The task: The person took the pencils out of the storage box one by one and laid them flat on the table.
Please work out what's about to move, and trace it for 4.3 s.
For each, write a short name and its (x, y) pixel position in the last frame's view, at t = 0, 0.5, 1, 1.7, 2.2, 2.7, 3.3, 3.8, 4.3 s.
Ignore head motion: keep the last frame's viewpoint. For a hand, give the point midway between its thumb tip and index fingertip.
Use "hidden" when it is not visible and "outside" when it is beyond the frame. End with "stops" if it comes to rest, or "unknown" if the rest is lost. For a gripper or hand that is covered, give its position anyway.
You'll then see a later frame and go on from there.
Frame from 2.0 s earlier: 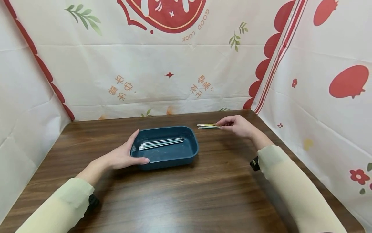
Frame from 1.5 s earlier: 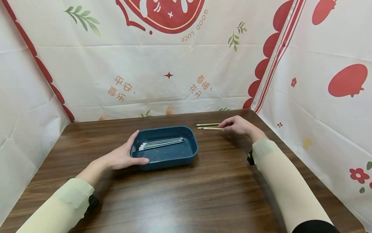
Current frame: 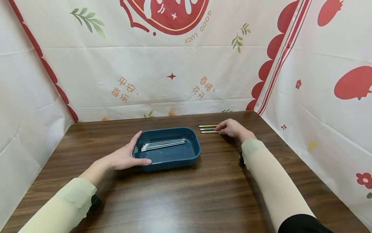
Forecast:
right hand: (223, 132) (223, 132) (223, 131) (215, 127) (199, 128) (184, 129) (169, 137) (169, 139) (169, 146)

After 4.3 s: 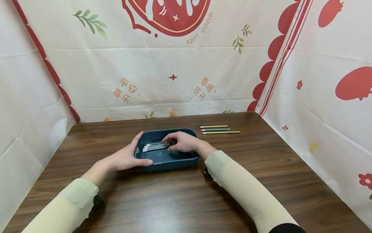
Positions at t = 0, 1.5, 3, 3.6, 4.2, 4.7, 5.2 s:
black pencil: (166, 148) (170, 153) (167, 144) (175, 138) (193, 135) (209, 133) (221, 130)
right hand: (170, 146) (173, 154) (169, 145) (178, 138) (196, 136) (212, 133) (224, 130)

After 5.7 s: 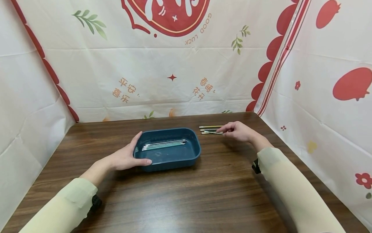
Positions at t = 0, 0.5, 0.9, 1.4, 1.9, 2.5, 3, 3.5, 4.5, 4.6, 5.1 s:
right hand: (226, 134) (225, 137) (224, 136) (224, 136) (223, 136) (223, 136) (223, 135) (213, 132) (180, 133) (177, 135) (168, 137)

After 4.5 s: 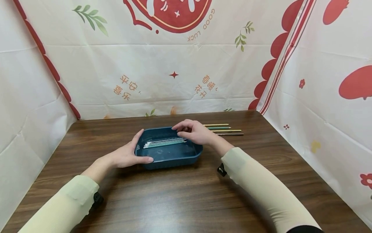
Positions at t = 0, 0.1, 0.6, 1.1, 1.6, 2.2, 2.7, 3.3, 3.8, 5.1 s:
green pencil: (167, 144) (167, 144) (167, 144) (167, 144) (167, 144) (166, 146) (166, 148) (167, 151) (168, 151) (168, 147)
right hand: (182, 132) (178, 134) (170, 136) (170, 140) (171, 144) (171, 145) (172, 148) (171, 151) (172, 150) (170, 147)

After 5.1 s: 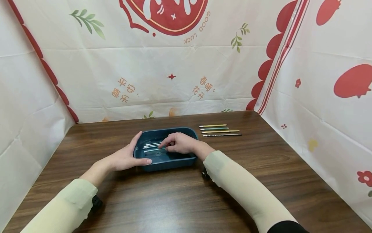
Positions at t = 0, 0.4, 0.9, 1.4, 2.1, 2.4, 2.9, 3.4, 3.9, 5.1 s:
green pencil: (166, 148) (165, 142) (174, 135) (195, 132) (225, 131) (227, 135) (225, 139) stops
right hand: (168, 148) (167, 142) (179, 135) (200, 132) (229, 130) (230, 135) (227, 139) stops

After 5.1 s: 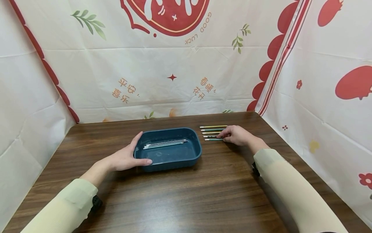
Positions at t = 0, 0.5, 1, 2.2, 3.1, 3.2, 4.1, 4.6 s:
right hand: (227, 139) (221, 135) (197, 132) (169, 144) (169, 148) (169, 149) (170, 151) (170, 152)

